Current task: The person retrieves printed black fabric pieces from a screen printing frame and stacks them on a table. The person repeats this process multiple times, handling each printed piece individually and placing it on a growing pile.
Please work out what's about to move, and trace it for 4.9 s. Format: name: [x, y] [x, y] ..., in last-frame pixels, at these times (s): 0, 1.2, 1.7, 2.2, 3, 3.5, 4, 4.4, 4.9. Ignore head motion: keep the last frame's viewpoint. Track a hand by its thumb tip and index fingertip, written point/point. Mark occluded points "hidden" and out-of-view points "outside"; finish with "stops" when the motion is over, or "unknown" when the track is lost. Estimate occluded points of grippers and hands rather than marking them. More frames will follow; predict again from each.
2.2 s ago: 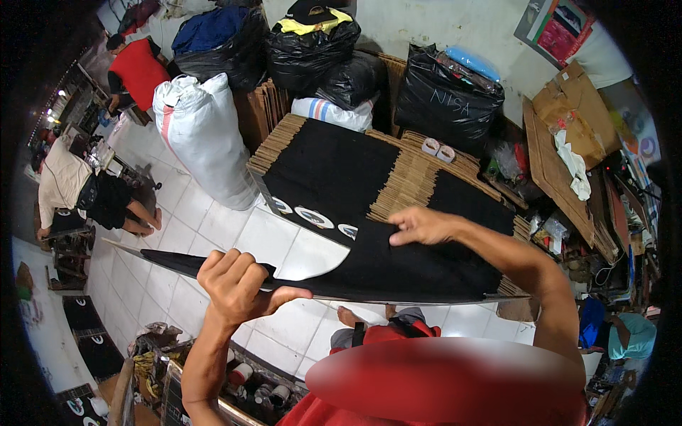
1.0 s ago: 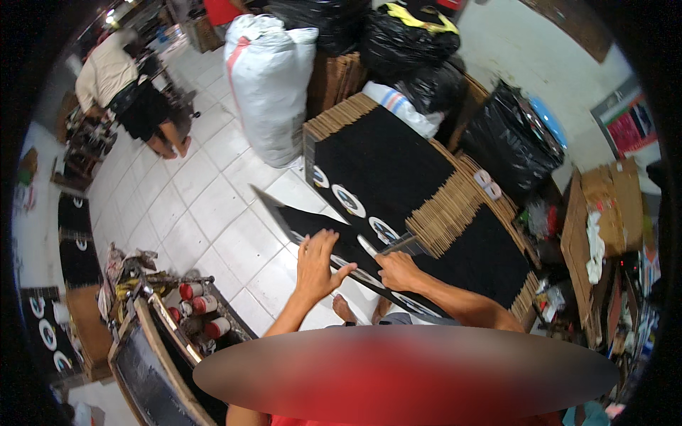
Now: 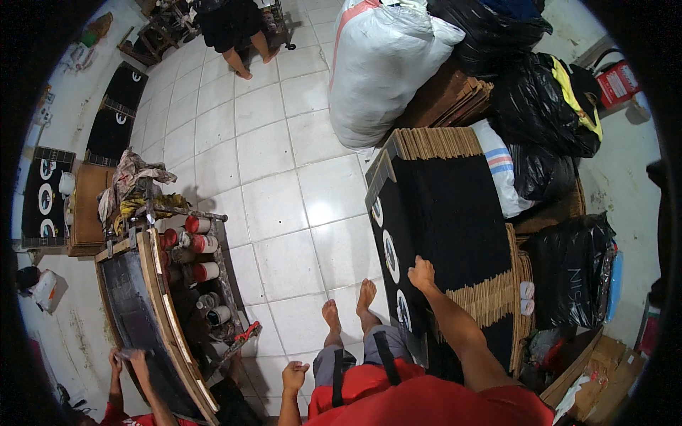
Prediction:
board with printed black fabric: [394, 256] [393, 222] [396, 226] stops
left hand: [307, 366]/[300, 366] [301, 367]/[297, 368] [294, 355]/[293, 356] [267, 342]/[266, 343] [267, 350]/[268, 351] [285, 332]/[286, 331] [303, 361]/[302, 361] [326, 381]/[324, 381] [337, 374]/[336, 376]
right hand: [414, 269]/[418, 262] [413, 239]/[416, 236] [433, 267]/[443, 264] [426, 319]/[433, 308] [415, 328]/[425, 316] [405, 349]/[415, 339] [407, 344]/[412, 335] [417, 336]/[421, 329] [420, 328]/[420, 320]

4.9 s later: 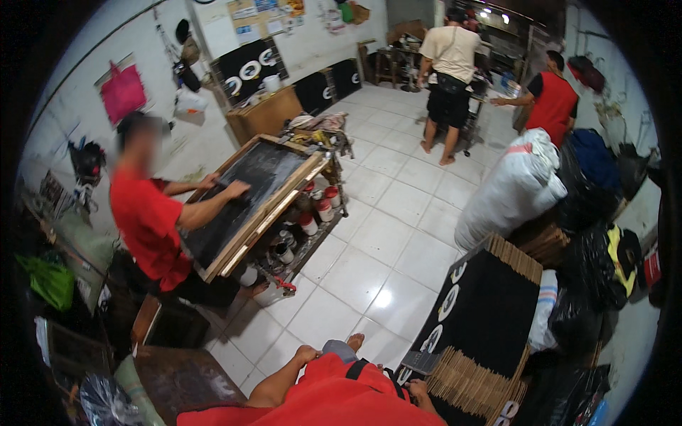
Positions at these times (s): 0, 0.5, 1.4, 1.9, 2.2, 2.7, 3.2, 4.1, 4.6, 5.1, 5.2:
left hand: [322, 354]/[316, 358] [323, 352]/[317, 354] [319, 355]/[314, 360] [315, 354]/[311, 361] [314, 351]/[310, 358] [316, 354]/[312, 360] [315, 351]/[311, 357] [316, 352]/[312, 358] [314, 352]/[310, 359] [296, 329]/[295, 333] [291, 319]/[291, 322]
right hand: [407, 385]/[411, 382] [413, 378]/[416, 375] [412, 367]/[412, 364] [406, 361]/[406, 360] [405, 362]/[406, 360] [404, 362]/[405, 360] [407, 361]/[407, 360] [408, 360]/[407, 358] [408, 359]/[406, 360] [398, 356]/[400, 357] [398, 349]/[398, 349]

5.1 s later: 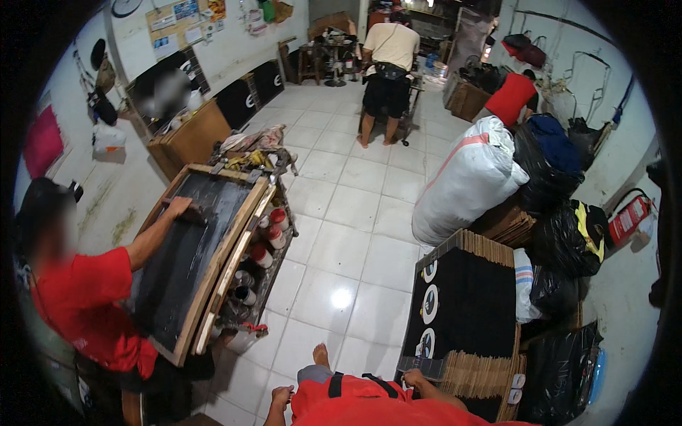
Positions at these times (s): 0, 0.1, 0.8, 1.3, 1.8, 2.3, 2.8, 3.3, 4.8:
board with printed black fabric: hidden hidden hidden hidden [230, 280] [192, 253] [263, 288] [394, 283] outside
left hand: [293, 386]/[293, 390] [284, 377]/[284, 380] [264, 367]/[264, 371] [256, 362]/[257, 366] [197, 354]/[200, 355] [191, 356]/[193, 362] [166, 353]/[162, 353] [288, 145]/[265, 136] outside
right hand: [400, 379]/[401, 378] [397, 372]/[397, 372] [381, 358]/[382, 359] [385, 350]/[383, 348] [293, 318]/[294, 317] [217, 264]/[215, 261] [322, 338]/[318, 324] [434, 421]/[434, 403] outside

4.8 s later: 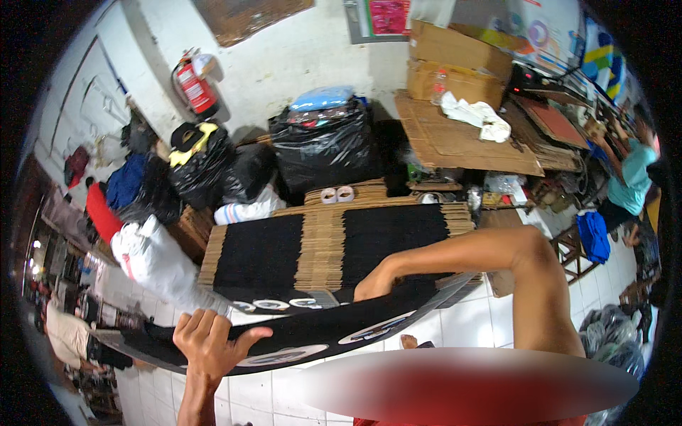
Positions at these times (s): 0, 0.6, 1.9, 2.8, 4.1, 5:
board with printed black fabric: [304, 335] [367, 314] [344, 332] [367, 308] [383, 306] [383, 306]
left hand: [265, 333]/[220, 343] [332, 309]/[279, 305] [349, 338]/[320, 320] [391, 423]/outside [380, 416]/[376, 421] [302, 404]/[303, 406]
right hand: [373, 313]/[371, 316] [413, 288]/[412, 282] [378, 334]/[370, 330] [404, 305]/[401, 302] [397, 297]/[395, 286] [403, 353]/[404, 351]

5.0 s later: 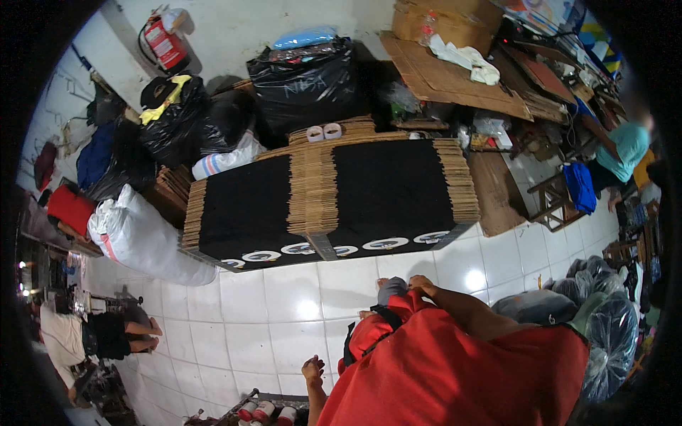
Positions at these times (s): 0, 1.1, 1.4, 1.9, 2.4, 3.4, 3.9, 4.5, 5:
left hand: [316, 356]/[316, 358] [314, 351]/[317, 352] [332, 351]/[337, 352] [356, 333]/[367, 333] [343, 334]/[353, 333] [350, 337]/[360, 335] stops
right hand: [411, 291]/[411, 289] [328, 245]/[330, 244] [316, 244]/[319, 245] [304, 248]/[306, 245] [292, 254]/[293, 255] [291, 265]/[295, 264] [289, 265]/[293, 265] stops

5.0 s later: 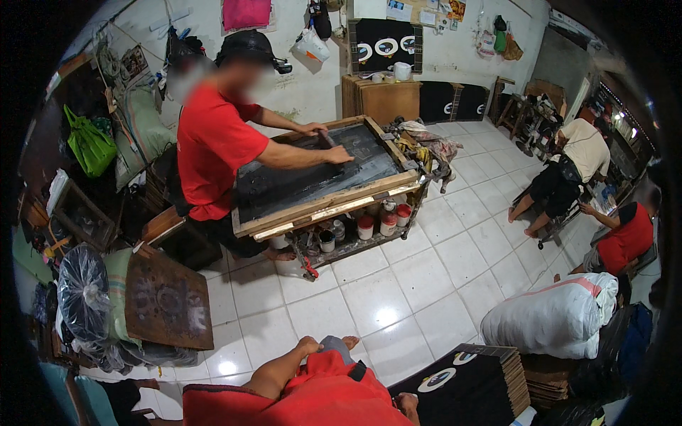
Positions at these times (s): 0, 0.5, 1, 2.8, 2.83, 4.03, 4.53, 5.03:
left hand: [324, 347]/[317, 349] [323, 346]/[316, 349] [323, 347]/[317, 349] [314, 307]/[310, 312] [313, 306]/[309, 312] [310, 329]/[305, 332] stops
right hand: [400, 396]/[398, 394] [400, 395]/[397, 394] [400, 397]/[396, 395] [387, 372]/[385, 373] [388, 368]/[385, 369] [397, 367]/[395, 365] stops

